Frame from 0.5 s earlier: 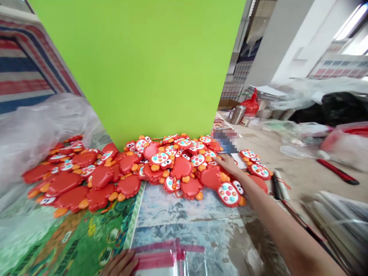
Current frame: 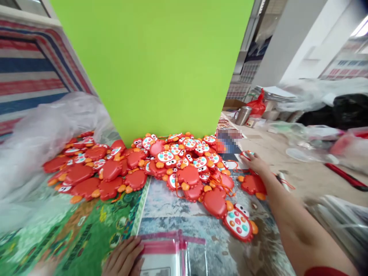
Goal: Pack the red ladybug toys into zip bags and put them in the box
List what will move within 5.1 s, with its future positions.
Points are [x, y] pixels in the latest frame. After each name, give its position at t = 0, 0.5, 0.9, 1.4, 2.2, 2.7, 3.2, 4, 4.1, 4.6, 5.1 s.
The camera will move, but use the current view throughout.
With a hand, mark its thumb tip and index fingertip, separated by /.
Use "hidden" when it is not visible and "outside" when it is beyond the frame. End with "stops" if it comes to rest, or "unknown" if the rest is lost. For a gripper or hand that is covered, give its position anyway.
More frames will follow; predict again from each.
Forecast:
stack of clear zip bags: [160, 259] outside outside outside outside stops
red ladybug toy: [238, 223] [238, 223] [238, 223] [238, 223] [235, 222] [243, 212] [185, 215] [170, 249] [169, 259] [171, 248] outside
left hand: [140, 265]/[145, 246] [142, 262]/[148, 247] outside outside [165, 267]/[163, 265] [167, 274]/[163, 239] [160, 269]/[162, 257] [163, 273]/[163, 266] [163, 271]/[162, 269] [161, 271]/[159, 273] [143, 274]/[141, 248]

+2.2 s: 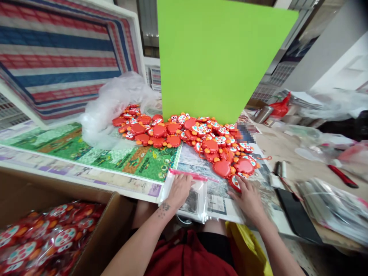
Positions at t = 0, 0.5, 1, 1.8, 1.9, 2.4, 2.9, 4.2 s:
red ladybug toy: [237, 182] [246, 173] [205, 166] [192, 183] [191, 188] [191, 185] [190, 204] [193, 201]
left hand: [194, 183]/[191, 184] [195, 185]/[194, 170] [192, 181]/[192, 178] [195, 181]/[193, 181] [194, 181]/[193, 182] [192, 182]/[191, 183] [186, 176]/[182, 169] [187, 180]/[184, 182]
right hand: [233, 189]/[237, 177] [240, 179]/[249, 170] [208, 170]/[211, 160] [192, 169]/[187, 170] [191, 170]/[187, 172] [201, 180]/[199, 174] [206, 177]/[203, 174] [242, 184]/[237, 178]

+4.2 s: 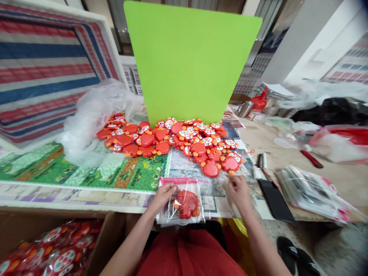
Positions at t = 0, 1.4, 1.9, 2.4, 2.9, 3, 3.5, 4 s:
red ladybug toy: [187, 204] [60, 208] hidden hidden hidden hidden hidden hidden
red ladybug toy: [211, 169] [210, 169] [210, 174] [199, 178] [183, 188] [183, 192] [182, 207] [184, 203]
clear zip bag with pink strip: [181, 201] [58, 206] hidden hidden hidden hidden hidden hidden
left hand: [179, 187]/[177, 189] [62, 200]/[51, 190] [179, 189]/[178, 186] [179, 188]/[180, 180] [181, 189]/[182, 190] [180, 188]/[182, 189] [182, 187]/[183, 188] [178, 185]/[180, 185]
right hand: [228, 183]/[224, 177] [210, 171]/[218, 163] [210, 179]/[216, 173] [202, 182]/[202, 170] [180, 177]/[177, 180] [179, 176]/[178, 182] [191, 180]/[188, 175] [187, 181]/[182, 174]

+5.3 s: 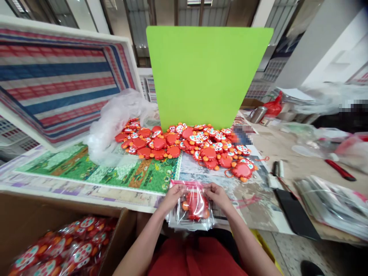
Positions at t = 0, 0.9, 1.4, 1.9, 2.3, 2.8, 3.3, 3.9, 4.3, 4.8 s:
red ladybug toy: [243, 170] [243, 170] [241, 169] [238, 174] [231, 178] [198, 178] [195, 193] [192, 204] [196, 206] [199, 207]
right hand: [204, 191]/[204, 191] [208, 188]/[209, 187] [230, 171]/[238, 165] [234, 173]/[244, 169] [230, 176]/[236, 171] [201, 178]/[204, 173] [199, 178]/[198, 183] [203, 182]/[199, 176] [199, 184]/[195, 174] [204, 179]/[200, 171]

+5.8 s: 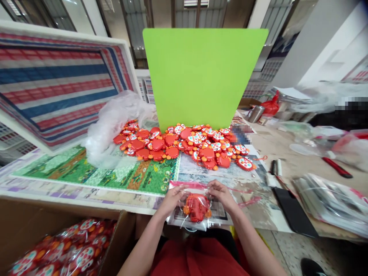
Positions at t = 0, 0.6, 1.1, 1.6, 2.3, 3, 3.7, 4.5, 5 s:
red ladybug toy: [197, 207] [194, 199] hidden hidden hidden hidden hidden hidden hidden
red ladybug toy: [245, 163] [245, 163] [242, 163] [241, 176] [222, 181] [194, 189] [193, 211] [196, 210] [196, 207]
left hand: [187, 191]/[188, 187] [186, 186]/[185, 184] [111, 203]/[114, 195] [191, 192]/[190, 190] [192, 190]/[191, 190] [193, 191]/[194, 192] [192, 189]/[195, 191] [189, 188]/[194, 183] [187, 188]/[191, 185]
right hand: [208, 190]/[209, 189] [209, 184]/[209, 182] [237, 167]/[243, 161] [238, 180]/[245, 172] [222, 184]/[224, 176] [193, 178]/[190, 181] [202, 185]/[197, 179] [192, 185]/[186, 174] [224, 180]/[222, 179]

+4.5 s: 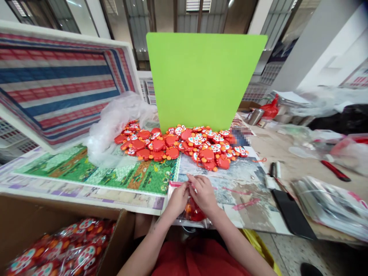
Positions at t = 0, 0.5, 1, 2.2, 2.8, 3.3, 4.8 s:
red ladybug toy: [195, 209] [196, 207] [195, 207] [146, 194] hidden hidden hidden
red ladybug toy: [209, 165] [209, 165] [209, 165] [209, 165] [210, 165] [220, 185] [201, 189]
clear zip bag with pink strip: [191, 206] [192, 204] [191, 206] [145, 195] hidden hidden hidden
left hand: [189, 188]/[194, 183] [187, 189]/[191, 185] [190, 191]/[188, 192] [138, 185]/[139, 180] [184, 196]/[187, 192] [189, 193]/[187, 190] [191, 191]/[186, 177]
right hand: [192, 185]/[186, 175] [224, 181]/[221, 180] [231, 186]/[227, 182] [215, 179]/[211, 176] [209, 170]/[208, 161] [231, 188]/[224, 185] [204, 192]/[198, 186]

